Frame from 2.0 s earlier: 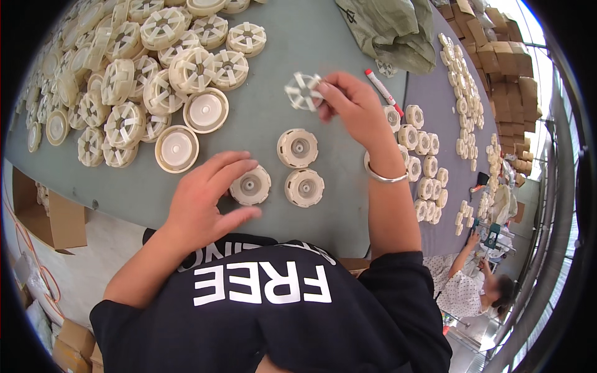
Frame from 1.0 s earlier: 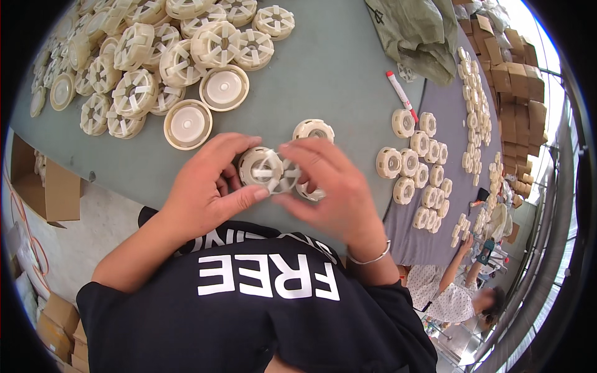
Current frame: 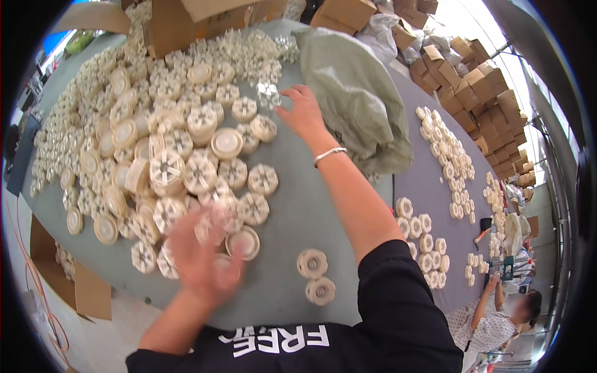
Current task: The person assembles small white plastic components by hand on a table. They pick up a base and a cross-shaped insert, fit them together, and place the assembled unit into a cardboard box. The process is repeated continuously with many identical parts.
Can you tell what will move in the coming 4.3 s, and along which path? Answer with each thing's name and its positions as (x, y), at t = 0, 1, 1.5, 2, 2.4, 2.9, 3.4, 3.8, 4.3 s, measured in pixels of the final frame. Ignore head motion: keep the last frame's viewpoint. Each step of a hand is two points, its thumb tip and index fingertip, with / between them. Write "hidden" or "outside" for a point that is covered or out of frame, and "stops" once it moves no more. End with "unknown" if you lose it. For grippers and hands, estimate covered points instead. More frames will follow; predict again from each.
round cream plastic base: (320, 291) (320, 291) (319, 285) (295, 300) (297, 299) (290, 300) (250, 268) stops
white spoked insert: hidden hidden (341, 242) (341, 242) (331, 282) (291, 300) (250, 268) stops
round cream plastic base: (312, 264) (312, 264) (312, 264) (312, 264) (312, 264) (312, 264) (320, 254) (309, 287) (308, 287)
white spoked insert: hidden hidden hidden (348, 223) (348, 223) (348, 223) (349, 221) (349, 286) (326, 294)
left hand: (233, 241)/(220, 216) (290, 278)/(298, 267) (318, 300)/(318, 271) (290, 319)/(297, 284) (292, 319)/(294, 282) (290, 312)/(289, 278) (308, 284)/(310, 246) (304, 303)/(314, 273) (303, 301)/(304, 273)
right hand: (275, 110)/(281, 94) (339, 181)/(337, 166) (337, 264)/(343, 235) (343, 282)/(344, 256) (337, 293)/(333, 268) (306, 320)/(290, 294) (349, 229)/(352, 213) (343, 282)/(354, 263) (329, 302)/(331, 274)

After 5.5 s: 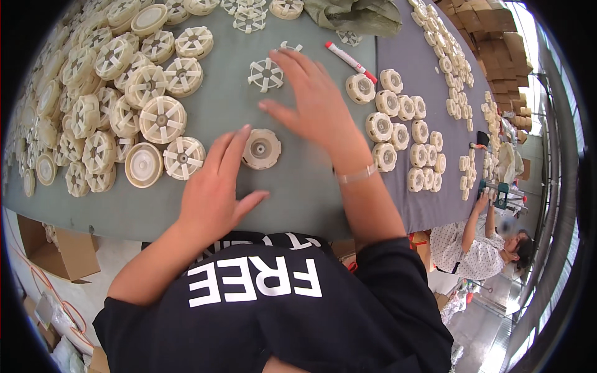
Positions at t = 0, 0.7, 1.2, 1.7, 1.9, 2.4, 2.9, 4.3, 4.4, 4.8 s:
round cream plastic base: (261, 148) (265, 171) (263, 170) (167, 104) hidden hidden hidden hidden hidden hidden
white spoked insert: (266, 75) (279, 94) (263, 170) (170, 102) hidden hidden hidden hidden hidden hidden
round cream plastic base: (360, 89) (360, 89) (360, 89) (353, 85) (264, 122) (260, 159) (260, 157) hidden hidden hidden
white spoked insert: (290, 48) (290, 48) (290, 48) (290, 48) (290, 48) (294, 82) (316, 105) hidden hidden hidden
round cream plastic base: hidden hidden hidden hidden hidden hidden hidden (276, 135) (273, 141) (280, 152)
left hand: (258, 193)/(251, 134) (259, 198)/(261, 148) (250, 188)/(248, 143) (191, 137)/(166, 86) (232, 172)/(208, 111) (256, 184)/(260, 141) (260, 187)/(246, 133) (280, 166)/(277, 117) (279, 163)/(277, 121) (282, 173)/(286, 135)
right hand: (271, 98)/(270, 63) (277, 115)/(281, 80) (274, 192)/(260, 156) (336, 107)/(350, 80) (281, 141)/(274, 107) (287, 75)/(294, 76) (311, 129)/(311, 93) (276, 51)/(277, 32) (254, 26)/(260, 6) (301, 70)/(295, 73)

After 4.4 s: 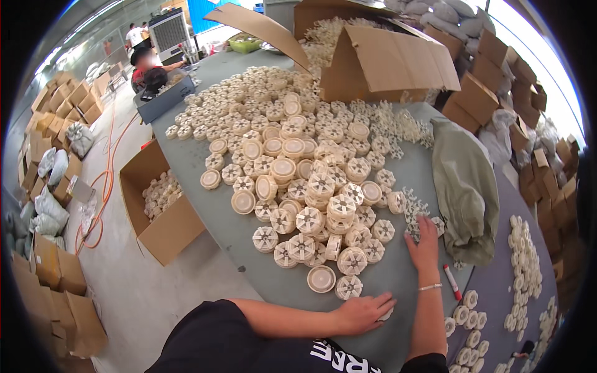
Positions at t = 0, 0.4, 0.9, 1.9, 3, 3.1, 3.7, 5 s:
round cream plastic base: (384, 311) (384, 320) (374, 323) (370, 322) (380, 290) stops
white spoked insert: hidden (418, 279) (415, 308) (372, 323) (380, 290) stops
round cream plastic base: hidden hidden (440, 347) (440, 347) (377, 334) (376, 333) (377, 333) (358, 308)
white spoked insert: hidden hidden (401, 299) (401, 299) (410, 296) (413, 296) (431, 313) (358, 308)
round cream plastic base: hidden hidden (446, 323) (446, 323) (446, 323) (446, 323) (446, 323) (377, 328)
white spoked insert: hidden hidden hidden (407, 307) (416, 302) (416, 300) (438, 313) (412, 280)
white spoked insert: hidden (411, 259) (408, 272) stops
left hand: (378, 326)/(395, 301) (376, 332)/(394, 312) (358, 337)/(384, 312) (359, 328)/(377, 304) (362, 346)/(384, 323) (361, 346)/(383, 324) (365, 344)/(385, 322) (362, 341)/(387, 312)
right hand: (414, 233)/(423, 220) (424, 275)/(419, 275) (405, 318)/(421, 298) (364, 340)/(375, 314) (401, 307)/(419, 286) (405, 306)/(424, 285) (424, 324)/(448, 309) (393, 311)/(406, 297)

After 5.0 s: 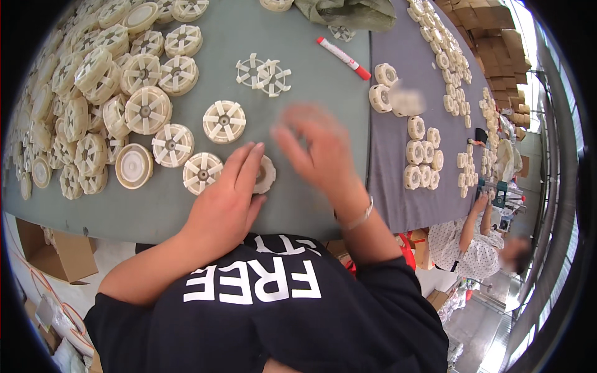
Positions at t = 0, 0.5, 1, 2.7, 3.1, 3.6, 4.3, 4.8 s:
round cream plastic base: (262, 174) (270, 188) (266, 192) (172, 66) (262, 10) stops
white spoked insert: (273, 78) (304, 133) (285, 134) (177, 63) hidden hidden hidden hidden
round cream plastic base: (381, 98) (381, 98) (381, 98) (317, 148) (280, 183) (273, 183) (276, 191) (200, 40)
white spoked insert: (252, 71) (252, 71) (252, 71) (252, 71) (287, 109) (293, 180) (276, 191) (200, 40)
round cream plastic base: (386, 76) (386, 76) (386, 76) (386, 76) (386, 76) (386, 76) (386, 76) (318, 126)
left hand: (260, 200)/(260, 144) (265, 214)/(275, 167) (258, 217)/(270, 166) (236, 199)/(232, 143) (266, 206)/(281, 160) (271, 198)/(271, 159) (269, 215)/(278, 168) (275, 202)/(285, 147)
right hand: (271, 136)/(281, 107) (316, 131)/(325, 113) (289, 154)/(288, 111) (312, 162)/(320, 131) (281, 127)/(290, 92) (299, 197)/(296, 160) (319, 177)/(311, 145) (320, 141)/(326, 108)

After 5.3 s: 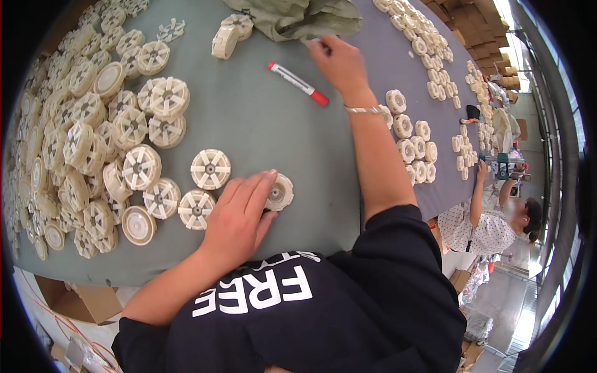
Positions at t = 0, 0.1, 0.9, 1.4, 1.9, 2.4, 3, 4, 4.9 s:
round cream plastic base: (278, 192) (282, 200) (286, 206) (283, 220) (171, 96) (171, 96) hidden hidden hidden
white spoked insert: (315, 44) (330, 76) (313, 198) (283, 221) (171, 96) (171, 96) hidden hidden hidden
white spoked insert: (171, 31) (171, 31) (171, 31) (171, 31) (171, 31) (184, 27) (295, 136) stops
cream wheel with white spokes: (238, 26) (238, 26) (238, 26) (238, 26) (231, 24) (200, 136) (200, 136) hidden hidden
left hand: (270, 216)/(275, 171) (273, 220)/(280, 177) (286, 223)/(278, 185) (282, 240)/(287, 192) (260, 219)/(264, 183) (262, 218)/(265, 183) (258, 169)/(250, 164) unknown
right hand: (311, 45)/(320, 50) (339, 65)/(332, 76) (319, 212)/(316, 180) (297, 232)/(287, 205) (210, 37)/(221, 17) (192, 38)/(191, 25) (306, 154)/(311, 129) (119, 276)/(99, 270) (142, 285)/(121, 276)

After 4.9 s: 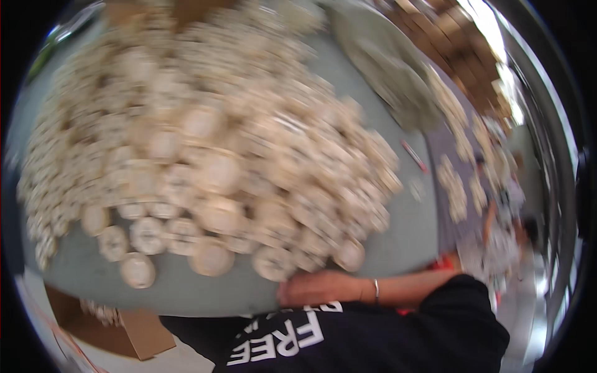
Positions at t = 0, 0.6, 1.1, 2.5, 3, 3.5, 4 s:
stack of cream plastic wheels: hidden hidden (314, 181) (278, 158) (274, 180) (302, 180) (319, 163)
right hand: (303, 307)/(283, 302) (412, 311)/(414, 319) (394, 285)/(390, 287) (309, 238)/(321, 206) (302, 254)/(294, 228) (311, 260)/(321, 225) (290, 276)/(300, 235)

